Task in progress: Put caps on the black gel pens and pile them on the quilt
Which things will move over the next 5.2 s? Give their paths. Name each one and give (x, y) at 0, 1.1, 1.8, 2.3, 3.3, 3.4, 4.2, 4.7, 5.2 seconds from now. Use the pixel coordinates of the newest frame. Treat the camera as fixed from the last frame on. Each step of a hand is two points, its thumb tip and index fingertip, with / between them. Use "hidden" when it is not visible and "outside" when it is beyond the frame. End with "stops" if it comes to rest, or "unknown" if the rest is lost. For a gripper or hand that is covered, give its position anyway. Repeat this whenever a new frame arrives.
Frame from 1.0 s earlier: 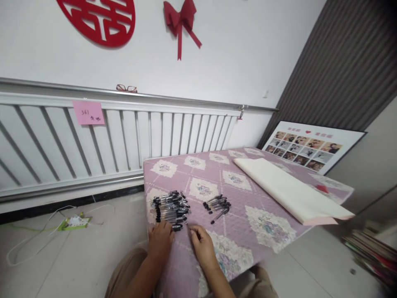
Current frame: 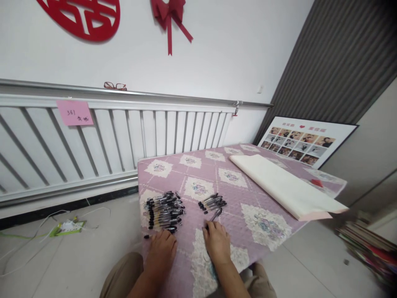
black gel pen: (214, 217) (190, 239) (180, 243) (181, 244) (179, 246) stops
left hand: (173, 240)/(175, 244) (185, 256)/(181, 248) (178, 245)/(179, 246) stops
right hand: (206, 228)/(207, 224) (202, 233)/(198, 218) (190, 240)/(187, 237) (193, 238)/(191, 240) (189, 242)/(188, 248) (189, 242)/(188, 249) (189, 243)/(188, 248) (189, 242)/(188, 249) (189, 244)/(188, 240)

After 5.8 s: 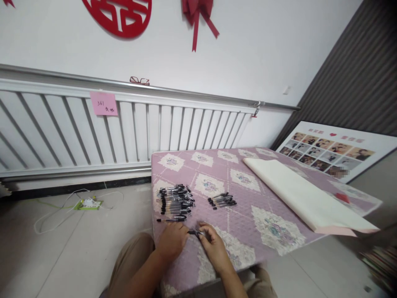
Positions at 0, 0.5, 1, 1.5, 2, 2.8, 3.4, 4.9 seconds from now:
black gel pen: (188, 233) (188, 234) (180, 236) stops
right hand: (199, 234)/(198, 231) (197, 236)/(195, 235) (197, 235)/(194, 239) (196, 235)/(195, 238) (196, 238)/(195, 240) (195, 239)/(194, 238) (195, 238)/(194, 239) (200, 231)/(197, 225)

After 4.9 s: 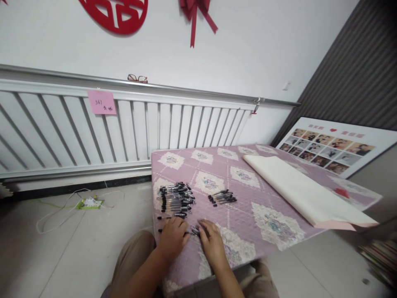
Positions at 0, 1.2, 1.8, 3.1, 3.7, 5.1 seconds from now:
black gel pen: (181, 232) (181, 233) (180, 230) (179, 218) (176, 221) (176, 221)
black gel pen: hidden (224, 202) (224, 202) (227, 207) (200, 233) (196, 238)
left hand: (188, 234)/(188, 229) (178, 233)/(180, 234) (178, 231)/(180, 231) (177, 223)/(181, 221) (183, 229)/(188, 228) (195, 238)/(195, 241)
right hand: (201, 228)/(198, 223) (197, 233)/(196, 234) (194, 226)/(188, 222) (218, 210)/(215, 207) (203, 233)/(199, 226) (206, 230)/(205, 231)

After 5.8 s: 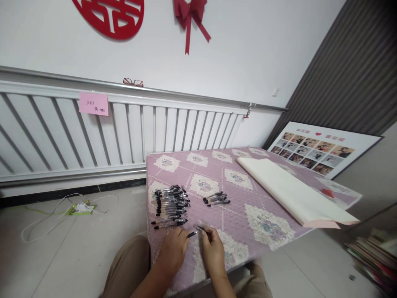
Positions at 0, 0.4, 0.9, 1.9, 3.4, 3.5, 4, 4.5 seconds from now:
black gel pen: (188, 236) (186, 238) (186, 238) (185, 237) (182, 241) (181, 241) (182, 239) (173, 236)
left hand: (186, 238)/(189, 237) (184, 238)/(188, 238) (184, 238)/(188, 238) (184, 238)/(187, 239) (187, 243)/(193, 232) (190, 243)/(196, 232) (197, 243)/(200, 237) (189, 236)/(190, 235)
right hand: (203, 230)/(202, 228) (198, 232)/(196, 239) (196, 235)/(195, 233) (196, 238)/(194, 230) (204, 232)/(201, 226) (203, 232)/(199, 224) (208, 231)/(205, 225) (206, 231)/(203, 228)

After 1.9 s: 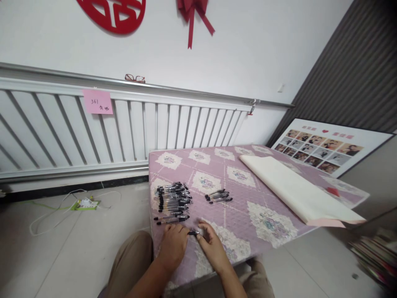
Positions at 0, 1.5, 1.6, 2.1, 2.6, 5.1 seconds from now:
black gel pen: (188, 233) (185, 237) (184, 237) (184, 235) (175, 232) (176, 222)
black gel pen: hidden hidden hidden (221, 200) (221, 200) (194, 236)
left hand: (186, 234)/(190, 235) (190, 239)/(195, 228) (193, 239)/(199, 228) (199, 239)/(203, 233) (192, 232)/(192, 231) (180, 240)/(185, 240)
right hand: (198, 234)/(197, 227) (207, 229)/(203, 222) (205, 229)/(201, 221) (211, 228)/(208, 222) (208, 228)/(206, 225) (209, 230)/(211, 226)

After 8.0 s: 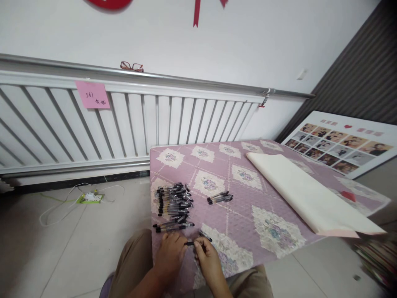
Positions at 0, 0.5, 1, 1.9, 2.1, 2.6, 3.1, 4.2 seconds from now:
black gel pen: (185, 243) (185, 244) (185, 243) (185, 244) (184, 243) (186, 246) (186, 244) (175, 241)
right hand: (195, 241)/(195, 246) (194, 238)/(198, 250) (195, 239)/(197, 249) (194, 240)/(197, 244) (193, 240)/(198, 251) (196, 244)/(198, 244) (196, 243)/(196, 242) (200, 237)/(198, 233)

